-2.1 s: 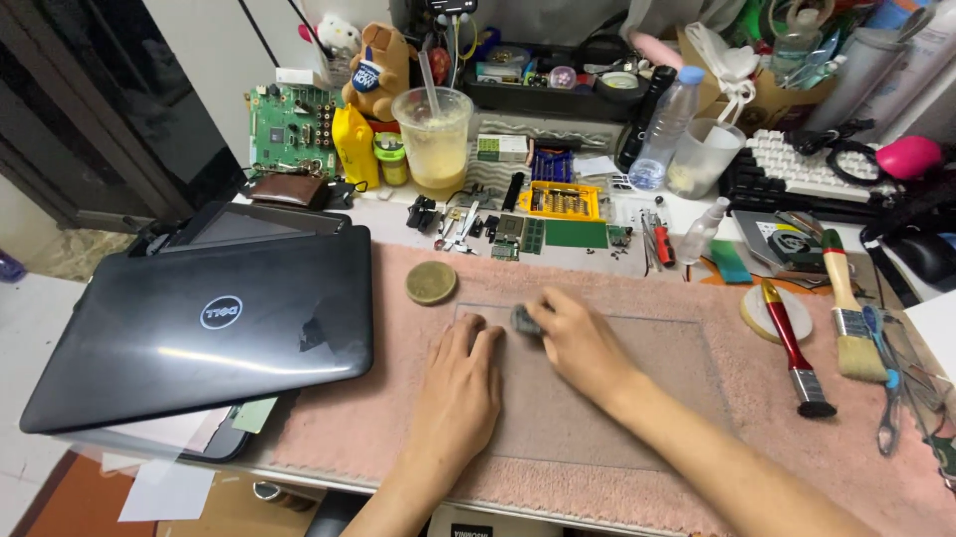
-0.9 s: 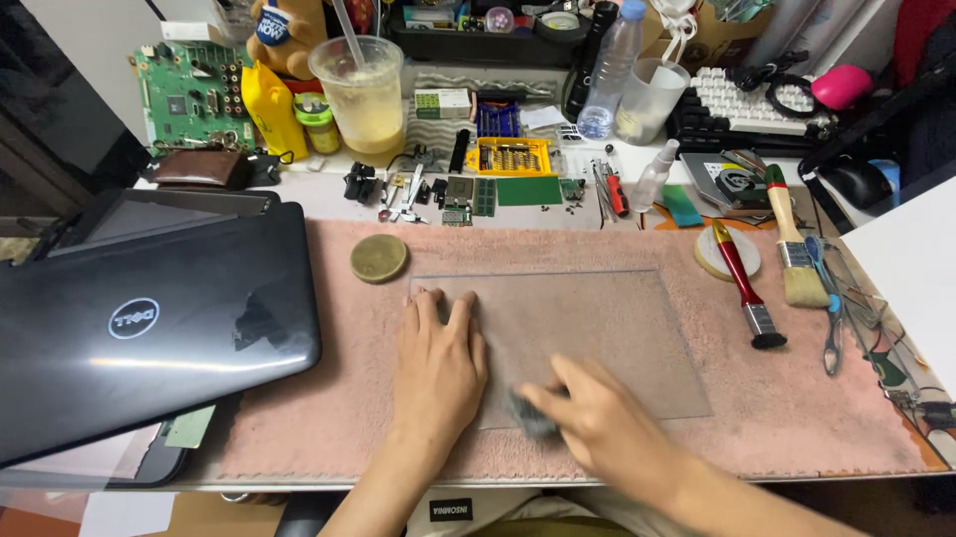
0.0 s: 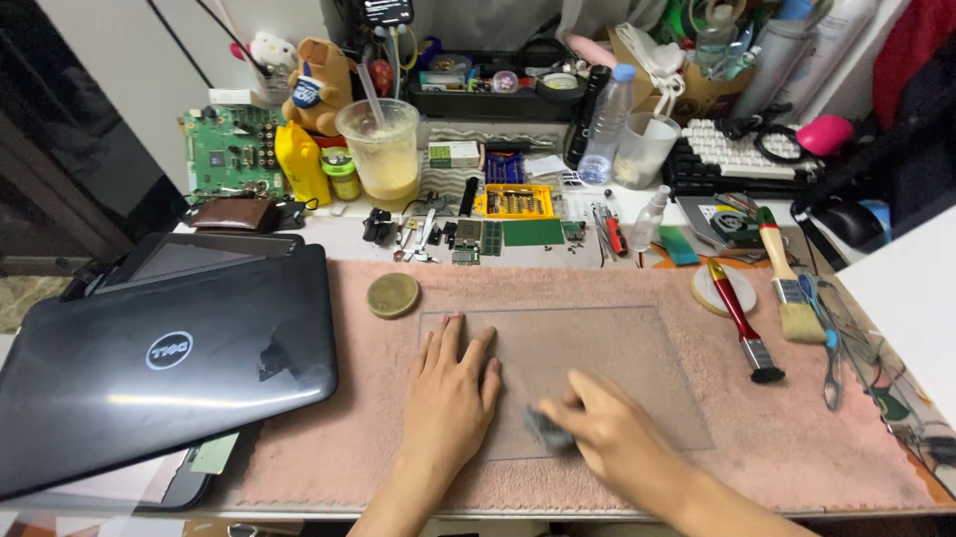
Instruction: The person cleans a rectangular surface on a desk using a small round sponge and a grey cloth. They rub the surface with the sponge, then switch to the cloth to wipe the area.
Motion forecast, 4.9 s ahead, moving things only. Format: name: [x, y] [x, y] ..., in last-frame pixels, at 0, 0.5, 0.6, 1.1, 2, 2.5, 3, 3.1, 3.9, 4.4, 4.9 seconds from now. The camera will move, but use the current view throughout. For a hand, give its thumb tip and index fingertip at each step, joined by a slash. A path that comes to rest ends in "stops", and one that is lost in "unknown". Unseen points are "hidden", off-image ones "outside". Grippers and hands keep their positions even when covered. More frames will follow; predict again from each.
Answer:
grey cloth: [548, 430] [533, 316] [530, 308] [578, 461] [558, 311] [601, 456] [575, 311] [572, 307] [596, 321] [654, 451] [622, 305]
clear rectangular sheet: [556, 380] [545, 378] [544, 378] [543, 381] [547, 380] [550, 384] [551, 385] [550, 385] [544, 377] stops
left hand: [494, 364]/[490, 331] [503, 365]/[490, 329] [503, 365]/[490, 328] [504, 368]/[489, 329] [548, 383]/[540, 334] [540, 389]/[543, 338] [556, 384]/[556, 342] [556, 383]/[556, 340] [575, 388]/[554, 341] stops
right hand: [572, 423]/[535, 405] [541, 318]/[533, 314] [536, 310]/[526, 302] [594, 451]/[556, 434] [581, 317]/[551, 298] [617, 456]/[585, 436] [592, 317]/[570, 300] [597, 313]/[568, 295] [604, 328]/[596, 319] [666, 451]/[629, 418] [647, 312]/[617, 291]

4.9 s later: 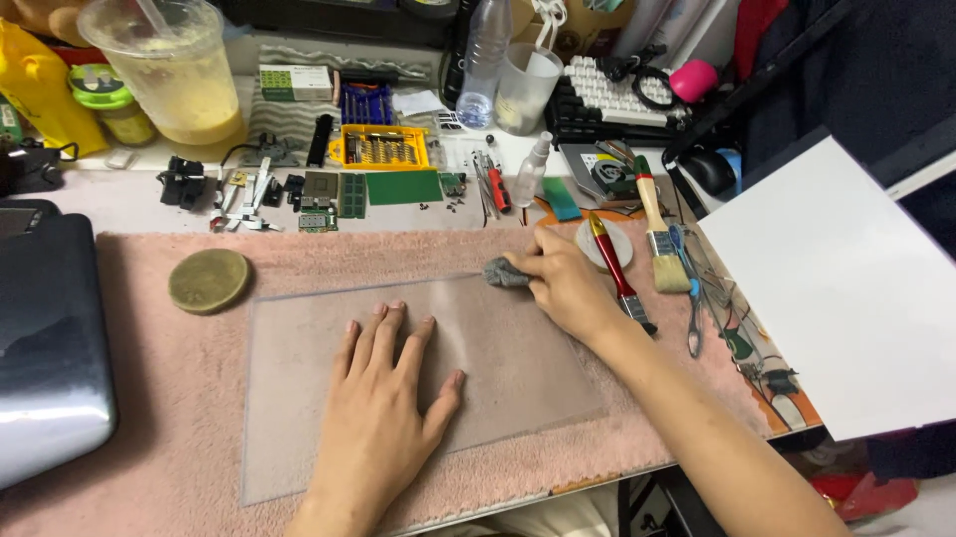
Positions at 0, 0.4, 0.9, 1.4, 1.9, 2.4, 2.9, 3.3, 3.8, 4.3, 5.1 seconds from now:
grey cloth: [506, 272] [533, 351] [566, 366] [307, 487] [432, 402] [583, 321] [285, 460] [468, 341] [534, 302] [255, 434] [416, 342]
clear rectangular sheet: [414, 373] [406, 372] [411, 364] [398, 378] [387, 379] [387, 384] [398, 381] [407, 378] [399, 381] [400, 394] [402, 404]
left hand: [458, 378]/[429, 324] [458, 378]/[426, 324] [464, 354]/[415, 325] [274, 451]/[265, 438] [276, 451]/[256, 403] [280, 474]/[249, 397] outside/[236, 402] [301, 533]/[242, 392] [320, 512]/[238, 385] [291, 534]/[207, 392] [283, 515]/[271, 484]
right hand: [532, 277]/[500, 256] [540, 349]/[523, 345] [562, 375]/[568, 374] [295, 504]/[330, 486] [426, 426]/[446, 408] [571, 328]/[595, 327] [277, 476]/[300, 469] [462, 353]/[470, 341] [523, 314]/[539, 305] [268, 460]/[271, 435] [404, 357]/[409, 334]

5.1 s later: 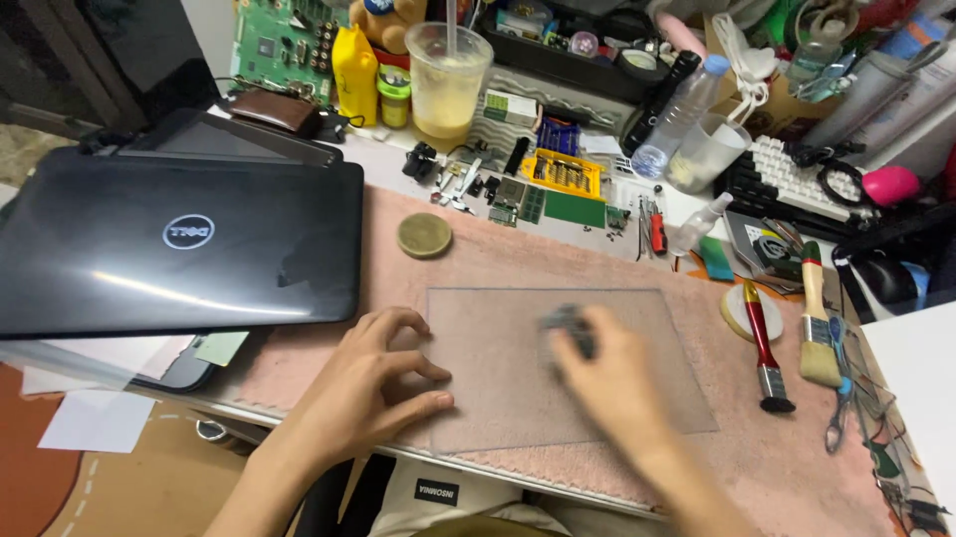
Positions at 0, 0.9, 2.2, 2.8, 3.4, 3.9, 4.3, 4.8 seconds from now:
grey cloth: [568, 328] [692, 325] [625, 284] [580, 291] [707, 295] [550, 262] [475, 250] [465, 266]
clear rectangular sheet: [560, 365] [562, 364] [559, 362] [558, 364] [556, 342] [588, 351] [588, 338] [569, 331]
left hand: [452, 410]/[443, 387] [453, 405]/[449, 379] [458, 388]/[453, 367] [455, 389]/[450, 367] [443, 328]/[467, 312] [486, 361]/[488, 340] [446, 326]/[446, 328] [436, 347]/[434, 344]
right hand: [556, 336]/[561, 320] [681, 329]/[700, 333] [614, 297]/[610, 278] [573, 302]/[569, 289] [704, 301]/[709, 281] [554, 279]/[546, 251] [479, 266]/[475, 242] [467, 276]/[462, 256]

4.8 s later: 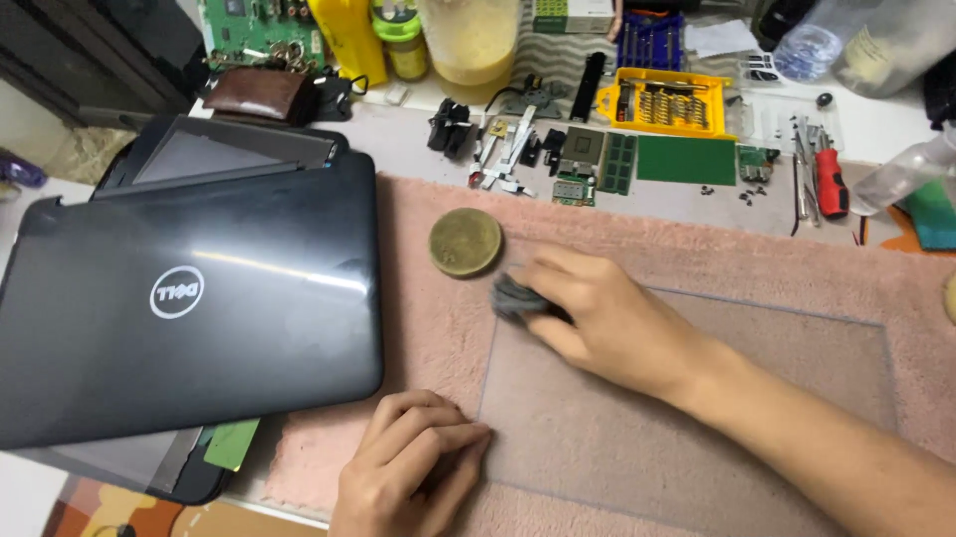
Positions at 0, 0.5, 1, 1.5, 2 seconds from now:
grey cloth: [518, 297] [544, 282] [503, 403] [524, 359] [495, 456]
clear rectangular sheet: [687, 413] [668, 424] [640, 424] [637, 437] [645, 432]
left hand: [485, 440]/[482, 435] [476, 448]/[469, 440] [461, 449]/[433, 389] [462, 456]/[433, 366] [433, 470]/[432, 356]
right hand: [523, 312]/[513, 282] [535, 308]/[533, 281] [518, 404]/[498, 374] [525, 396]/[515, 354] [507, 474]/[489, 435]

